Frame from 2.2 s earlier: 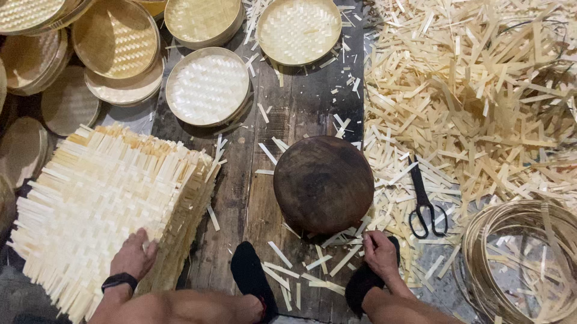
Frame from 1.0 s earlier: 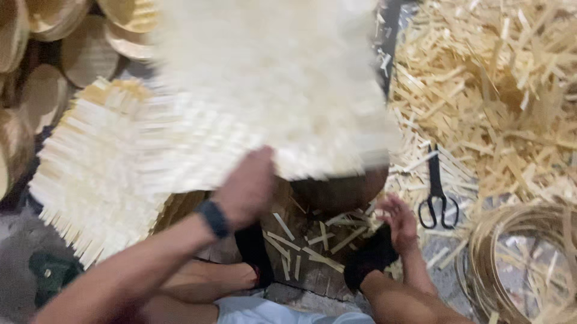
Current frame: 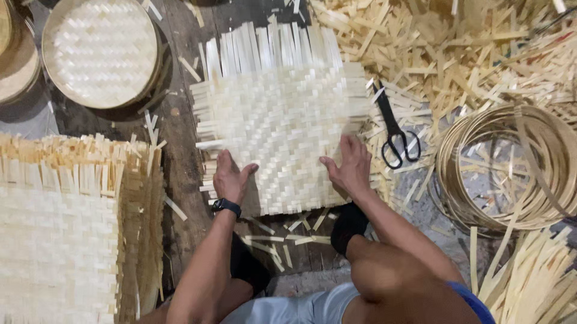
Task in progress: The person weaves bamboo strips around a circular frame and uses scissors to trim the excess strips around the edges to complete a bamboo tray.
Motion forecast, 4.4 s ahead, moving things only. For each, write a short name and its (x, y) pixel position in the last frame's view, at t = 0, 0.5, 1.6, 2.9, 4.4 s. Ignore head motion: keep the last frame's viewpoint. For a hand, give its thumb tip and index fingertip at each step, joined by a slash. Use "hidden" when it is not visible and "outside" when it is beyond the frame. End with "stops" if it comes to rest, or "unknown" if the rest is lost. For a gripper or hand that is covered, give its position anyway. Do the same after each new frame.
woven bamboo mat: (281, 126) (285, 127) (292, 143) stops
thin bamboo hoop: hidden hidden outside (335, 205) (306, 177)
left hand: (256, 165)/(225, 149) (286, 209)/(294, 164) (306, 203)/(294, 167) (243, 163)/(245, 182) (218, 174)/(226, 194)
right hand: (323, 160)/(344, 136) (324, 160)/(348, 137) (565, 190)/(572, 191) (401, 127)/(403, 157) (389, 127)/(387, 145)

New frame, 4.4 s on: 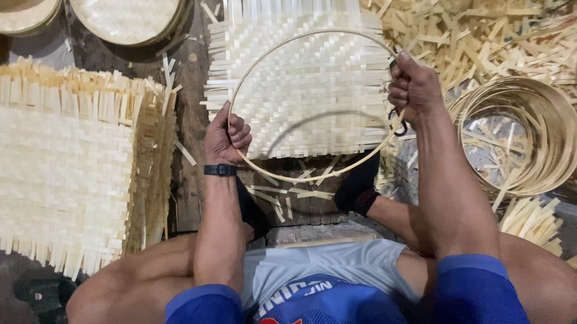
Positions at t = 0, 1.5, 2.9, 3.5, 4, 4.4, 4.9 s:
woven bamboo mat: (302, 76) (302, 76) (302, 76) (297, 69) (294, 58) (299, 74) (300, 79)
thin bamboo hoop: (316, 105) (303, 75) (297, 94) (301, 78) (294, 76) (301, 83) (301, 83)
left hand: (224, 102)/(232, 122) (242, 96)/(235, 91) (243, 123)/(238, 117) (294, 47)/(290, 32) (289, 41)/(290, 43) (293, 54)/(282, 71) (291, 45)/(272, 61)
right hand: (402, 52)/(397, 74) (360, 79)/(361, 80) (351, 98)/(353, 96) (283, 160)/(281, 127) (306, 54)/(310, 35) (314, 33)/(319, 43) (334, 58)/(338, 71)

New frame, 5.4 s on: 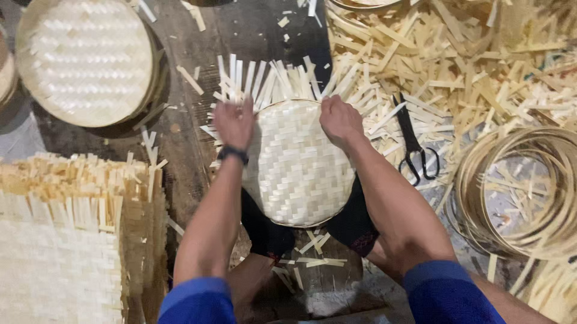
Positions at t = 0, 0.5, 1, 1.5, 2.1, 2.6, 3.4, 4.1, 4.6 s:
woven bamboo mat: (298, 157) (291, 167) (292, 167) (298, 162) (279, 148) (296, 178) (299, 169) stops
thin bamboo hoop: (298, 163) (293, 171) (291, 171) (298, 163) (281, 153) (297, 176) hidden hidden hidden
left hand: (250, 95)/(239, 108) (236, 122)/(242, 130) (223, 130)/(235, 144) (194, 119)/(208, 138) (198, 166)/(212, 157) (216, 164)/(221, 160) (304, 186)/(303, 177) (314, 208)/(317, 184) (315, 210)/(317, 184)
right hand: (327, 97)/(331, 105) (327, 105)/(334, 110) (382, 142)/(379, 146) (463, 163)/(468, 158) (360, 149)/(350, 150) (364, 153)/(348, 157) (361, 209)/(375, 189) (391, 197)/(399, 184) (496, 172)/(487, 179)

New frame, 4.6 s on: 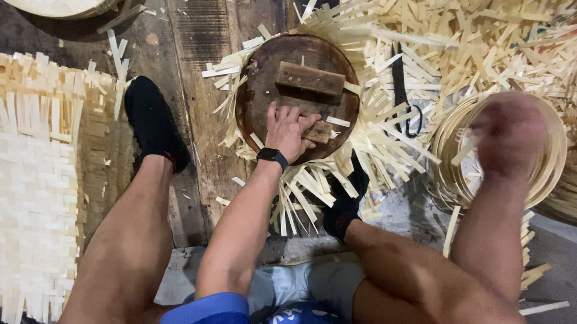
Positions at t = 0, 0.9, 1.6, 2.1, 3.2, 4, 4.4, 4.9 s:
round dark wooden mold: (297, 99) (308, 88) (312, 83) (309, 75) (304, 83) (344, 85) stops
bunch of long bamboo strips: hidden (431, 98) (296, 101) (359, 145) (523, 142) (488, 90) (491, 91) (451, 93)
left hand: (312, 146)/(319, 117) (314, 140)/(323, 110) (315, 139)/(324, 109) (311, 140)/(322, 109) (294, 129)/(312, 109) (216, 139)/(209, 138) (215, 137)/(203, 136) (228, 142)/(220, 145)
right hand: (504, 105)/(493, 114) (438, 122)/(435, 121) (372, 140)/(369, 133) (433, 140)/(425, 140) (493, 125)/(488, 131) (475, 116)/(464, 125) (473, 116)/(465, 124) (439, 125)/(432, 129)

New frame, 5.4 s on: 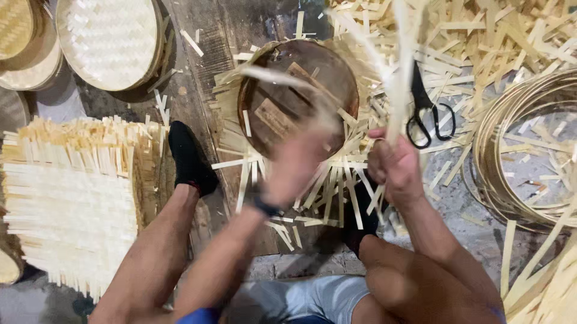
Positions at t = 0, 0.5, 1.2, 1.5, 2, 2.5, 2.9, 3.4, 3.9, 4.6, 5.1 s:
woven bamboo mat: (298, 108) (298, 108) (292, 116) (294, 110) (301, 105) (304, 106) (307, 110) (305, 114) (307, 116) (306, 120) (306, 124)
round dark wooden mold: (298, 101) (298, 101) (301, 108) (295, 97) (301, 94) (302, 97) (307, 101) (307, 105) (307, 110) (305, 114) (305, 117)
black scissors: (422, 101) (422, 101) (422, 101) (422, 112) (380, 98) (371, 77) (369, 77) (372, 79) (382, 82) (387, 108) (369, 87)
bunch of long bamboo strips: (399, 81) outside hidden hidden hidden hidden hidden hidden hidden hidden hidden
left hand: (308, 143)/(321, 131) (334, 165)/(316, 134) (295, 135)/(254, 105) (332, 115)/(294, 81) (333, 130)/(317, 86) (332, 136)/(319, 90) (322, 147)/(328, 101) (307, 147)/(328, 118) (298, 146)/(322, 134) (337, 106)/(278, 110) (342, 112)/(279, 109)
right hand: (385, 140)/(375, 138) outside (422, 153)/(437, 139) (422, 141)/(438, 126) (382, 119)/(409, 113) (382, 99)/(402, 92) (382, 101)/(406, 90) (384, 103)/(407, 90) (385, 104)/(418, 91) (397, 128)/(414, 127) (382, 107)/(408, 102)

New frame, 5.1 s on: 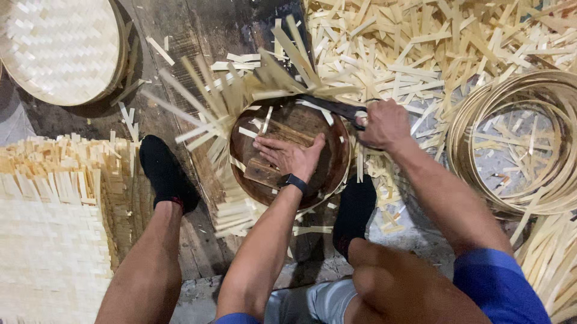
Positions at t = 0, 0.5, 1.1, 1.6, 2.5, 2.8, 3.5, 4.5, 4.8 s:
woven bamboo mat: (287, 151) (287, 152) (280, 151) (280, 150) (285, 151) (281, 155) (285, 155) (277, 163) (277, 164)
thin bamboo hoop: hidden hidden hidden hidden (286, 154) (281, 156) (285, 155) (277, 163) (277, 164)
round dark wooden mold: (289, 154) (289, 154) (281, 153) (280, 152) (286, 154) (281, 156) (285, 155) (277, 163) (277, 164)
black scissors: (347, 111) (344, 111) (346, 112) (347, 116) (336, 109) (358, 122) (333, 112) (368, 93) (403, 103)
left hand: (322, 138)/(257, 138) (326, 156)/(265, 130) (317, 178)/(278, 126) (301, 173)/(293, 130) (293, 179)/(310, 153) (288, 183)/(309, 164) (285, 191)/(308, 181) (274, 208)/(289, 199) (295, 132)/(288, 130)
right hand: (359, 128)/(383, 123) (362, 127)/(377, 113) (355, 130)/(381, 122) (361, 127)/(375, 121) (350, 133)/(359, 112) (375, 143)/(386, 121) (345, 122)/(365, 109) (382, 110)/(396, 108) (393, 138)/(414, 122)

